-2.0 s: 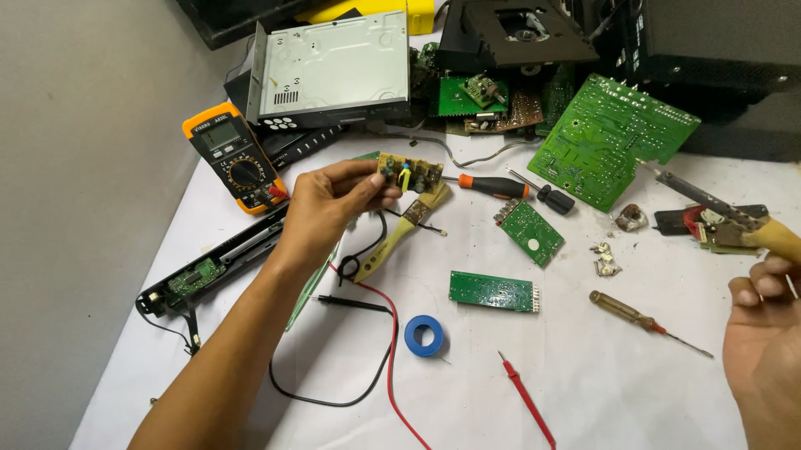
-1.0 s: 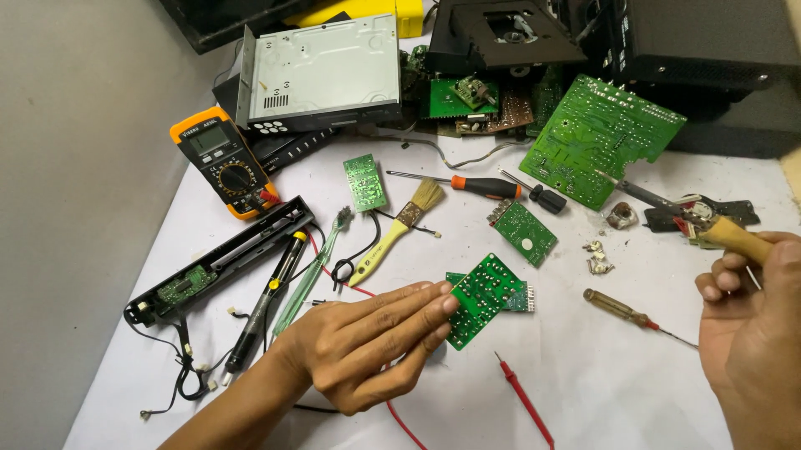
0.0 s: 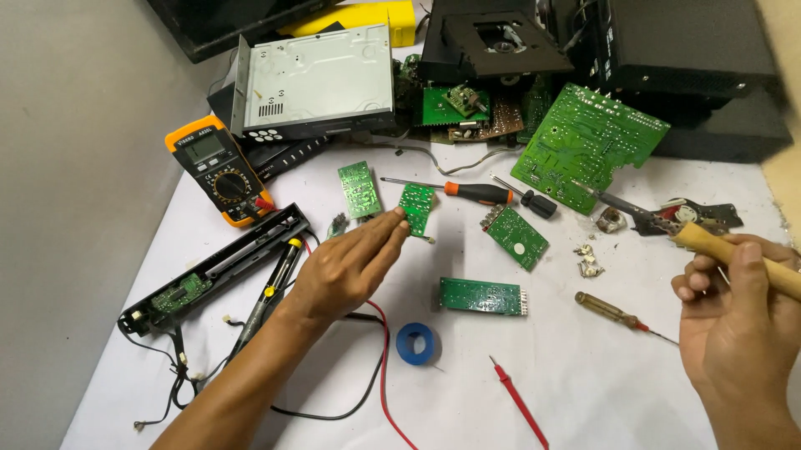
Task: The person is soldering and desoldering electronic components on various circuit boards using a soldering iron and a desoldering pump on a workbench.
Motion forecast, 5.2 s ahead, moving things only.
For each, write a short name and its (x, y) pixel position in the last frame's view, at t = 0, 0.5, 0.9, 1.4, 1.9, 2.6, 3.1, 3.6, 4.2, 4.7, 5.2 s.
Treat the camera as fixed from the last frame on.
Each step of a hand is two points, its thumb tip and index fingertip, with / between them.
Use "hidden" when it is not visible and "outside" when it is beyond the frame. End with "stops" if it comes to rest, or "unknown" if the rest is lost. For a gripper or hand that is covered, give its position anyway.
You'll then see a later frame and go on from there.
wooden-handled soldering iron: (683, 233) (679, 234) (684, 235) (684, 237) (688, 236) (685, 229) (658, 264) (610, 270) (624, 269) outside (792, 233)
small green and tan circuit board: (416, 207) (389, 193) stops
green circuit board with metal tuner jacks: (443, 108) (443, 108) (454, 104) (465, 94) (477, 99) (450, 302) (472, 329) (490, 339) (491, 340) (609, 266) (595, 273)
white ribbon cable with blue tip: hidden hidden hidden hidden hidden (470, 286) (486, 326) (504, 326) (508, 331) (630, 261) (610, 267)
left hand: (394, 234)/(405, 226) (379, 210)/(386, 201) (426, 136)/(441, 110) (447, 108)/(452, 98) (427, 97)/(445, 71) (407, 293)/(410, 287) (438, 338)/(428, 345) (464, 366)/(458, 373) (469, 374)/(470, 371) (441, 299)/(444, 268) (454, 306)/(455, 279)
right hand: (749, 240)/(733, 245) (738, 241)/(723, 246) (743, 242)/(731, 246) (747, 246)/(739, 246) (754, 246)/(741, 246) (754, 240)/(732, 237) (590, 344)/(641, 306) (568, 347)/(601, 317) (556, 348)/(604, 313) (677, 276)/(758, 272) (663, 280)/(740, 270)

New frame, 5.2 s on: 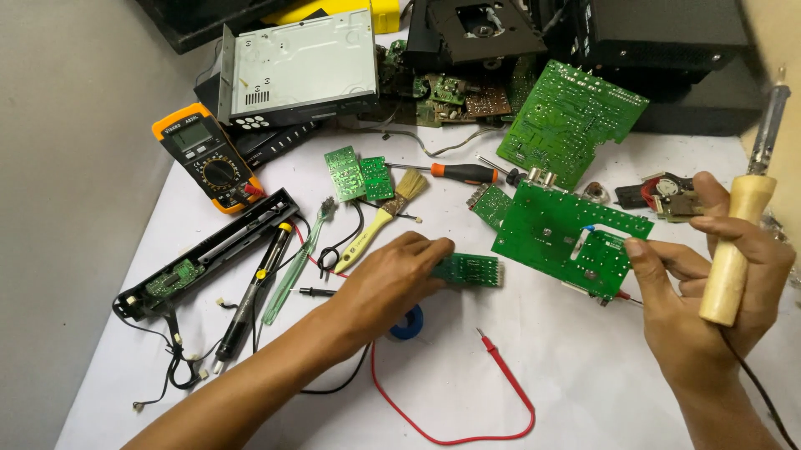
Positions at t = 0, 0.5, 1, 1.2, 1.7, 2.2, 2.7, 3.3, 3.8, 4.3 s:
wooden-handled soldering iron: (752, 191) (588, 209) (549, 223) (584, 226) (713, 252) (614, 299) (601, 296) (599, 296) (596, 300) (595, 303)
green circuit board with metal tuner jacks: (571, 240) (487, 274) (471, 277) (471, 277) (474, 281) (467, 283) stops
long narrow green circuit board: (466, 269) (319, 176) (320, 167) (307, 172) stops
white ribbon cable with blue tip: (584, 234) (500, 262) (484, 262) stops
left hand: (441, 283)/(441, 257) (309, 200)/(292, 174) (310, 188)/(304, 167) (411, 240)/(417, 226) (478, 263)/(485, 253) (482, 264)/(487, 259) stops
right hand: (636, 245)/(705, 229) (537, 271)/(563, 242) (531, 266)/(525, 247) (570, 272)/(561, 249) (792, 277)/(764, 268) (668, 304)/(675, 304) (649, 302)/(656, 299) (647, 301)/(656, 297) (643, 308)/(653, 305) (639, 315)/(656, 309)

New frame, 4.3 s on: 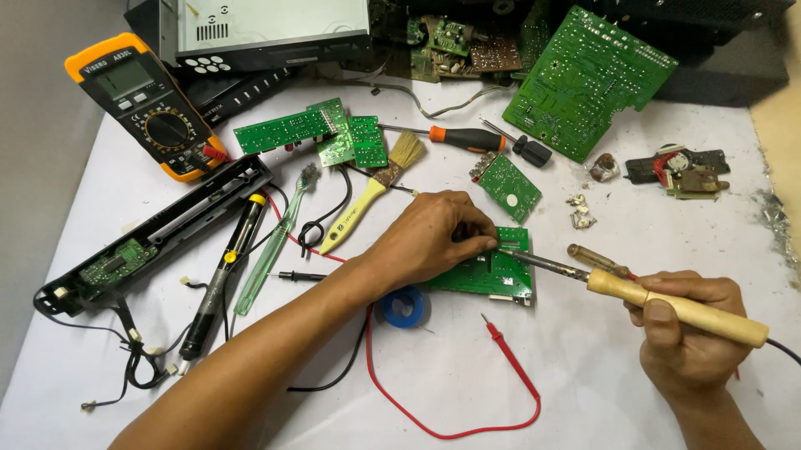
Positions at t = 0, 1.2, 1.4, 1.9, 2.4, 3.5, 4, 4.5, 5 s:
wooden-handled soldering iron: (605, 284) (603, 290) (607, 288) (593, 286) (611, 283) (737, 256) (737, 256) (710, 241) (743, 176)
left hand: (490, 242)/(493, 238) (490, 241)/(492, 238) (488, 242)/(490, 240) (490, 240)/(491, 237) (489, 226)/(489, 228) (371, 228)/(378, 230) (377, 79)/(405, 53) (442, 300)/(434, 239) (436, 300)/(427, 236)
right hand: (654, 298)/(668, 290) (654, 306)/(662, 299) (660, 306)/(665, 300) (643, 308)/(650, 294) (667, 302)/(676, 292) outside/(777, 289) outside/(762, 297) (792, 257)/(767, 251) outside/(797, 193)

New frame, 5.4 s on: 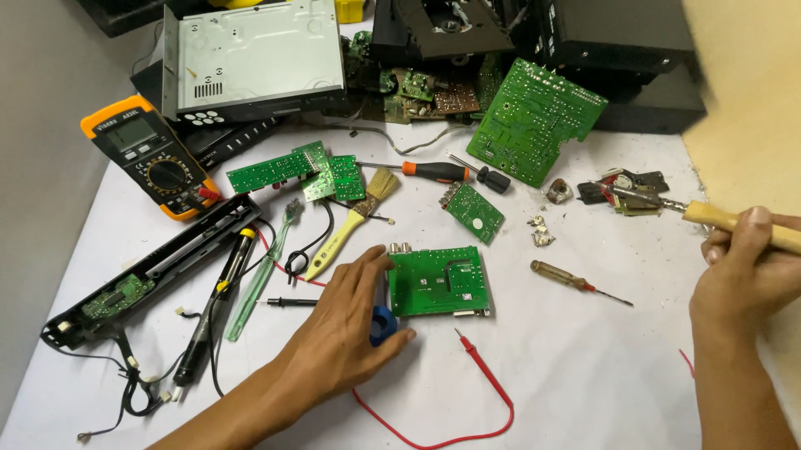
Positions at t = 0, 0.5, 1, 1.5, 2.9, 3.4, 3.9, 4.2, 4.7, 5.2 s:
wooden-handled soldering iron: (696, 212) (646, 212) (638, 213) (657, 227) (669, 240) (670, 237) (671, 235) (670, 235) (647, 296) (685, 286)
blue solder spool: (382, 325) (368, 315) (366, 308) hidden (349, 303) stops
left hand: (410, 327)/(393, 260) (359, 331)/(379, 289) (363, 323)/(377, 278) (388, 324)/(414, 298) (369, 266)/(379, 286) (369, 271)/(374, 295) (370, 273)/(380, 293) (368, 273)/(383, 292) (372, 271)/(387, 287) (389, 297)/(400, 277)
right hand: (767, 209)/(756, 227) (678, 212)/(697, 216) (668, 214)/(689, 218) (716, 233)/(711, 240) (716, 256)/(686, 261) (716, 258)/(694, 246) (721, 252)/(691, 254) (717, 253)/(696, 261) (674, 308)/(673, 320) (717, 295)/(701, 307)

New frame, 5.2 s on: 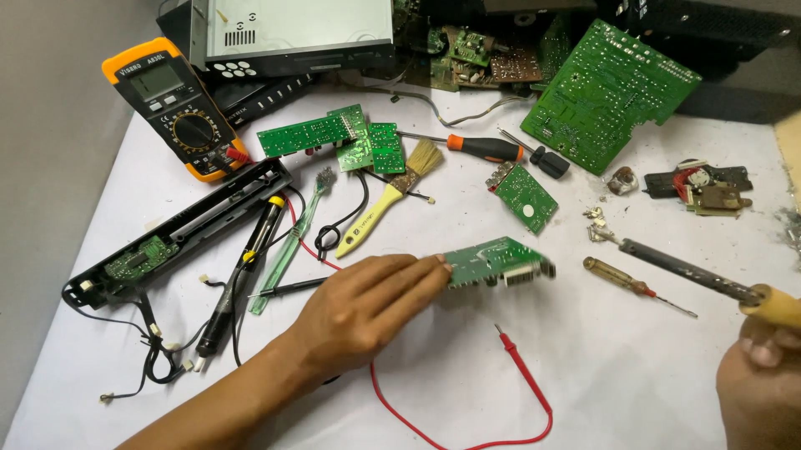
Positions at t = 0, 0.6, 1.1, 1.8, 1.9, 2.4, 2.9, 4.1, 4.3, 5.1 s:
wooden-handled soldering iron: (753, 300) (636, 286) (658, 264) (641, 282) (637, 279) (645, 273) (637, 271) (631, 272) (632, 272) (605, 314)
green circuit board with metal tuner jacks: (488, 262) (483, 282) stops
black and yellow desoldering pump: (240, 274) (240, 274) (240, 274) (238, 212) (195, 190) (330, 168) (427, 157) (397, 165) (399, 164) (409, 199)
left hand: (429, 291)/(444, 270) (431, 321)/(446, 301) (212, 260)/(190, 268) (251, 244)/(232, 205) (216, 216)/(194, 181) (245, 85)/(319, 201) (387, 86)/(429, 175) (393, 140)/(398, 180) (390, 152)/(404, 177) (444, 209)/(419, 185)
right hand: (793, 315)/(771, 325) (698, 275)/(700, 291) (718, 276)/(688, 284) (706, 282)/(706, 287) (704, 279)/(710, 284) (704, 269)/(711, 279) (696, 266)/(702, 275) (686, 267)/(692, 275) (691, 267)/(703, 274) (650, 309)/(660, 326)

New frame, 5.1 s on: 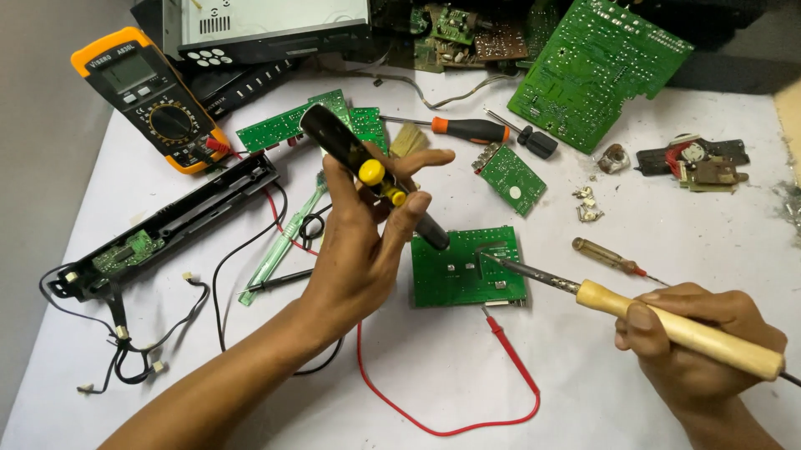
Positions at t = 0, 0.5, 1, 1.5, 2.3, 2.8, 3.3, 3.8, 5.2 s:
black and yellow desoldering pump: (379, 181) (388, 207) (390, 203) (394, 204) (394, 201) (408, 205) (461, 192) (479, 185) (482, 193)
left hand: (417, 191)/(391, 167) (406, 217)/(385, 204) (410, 214)/(388, 201) (413, 215)/(391, 200) (414, 215)/(391, 197) (425, 218)/(406, 195) (479, 227)/(478, 163) (496, 214)/(499, 150) (493, 220)/(492, 174)
right hand: (639, 289)/(650, 305) (633, 284)/(636, 305) (629, 284)/(637, 309) (624, 287)/(629, 321) (625, 287)/(624, 335) (620, 289)/(624, 341) (619, 293)/(631, 354) (618, 294)/(623, 328) (617, 303)/(623, 337)

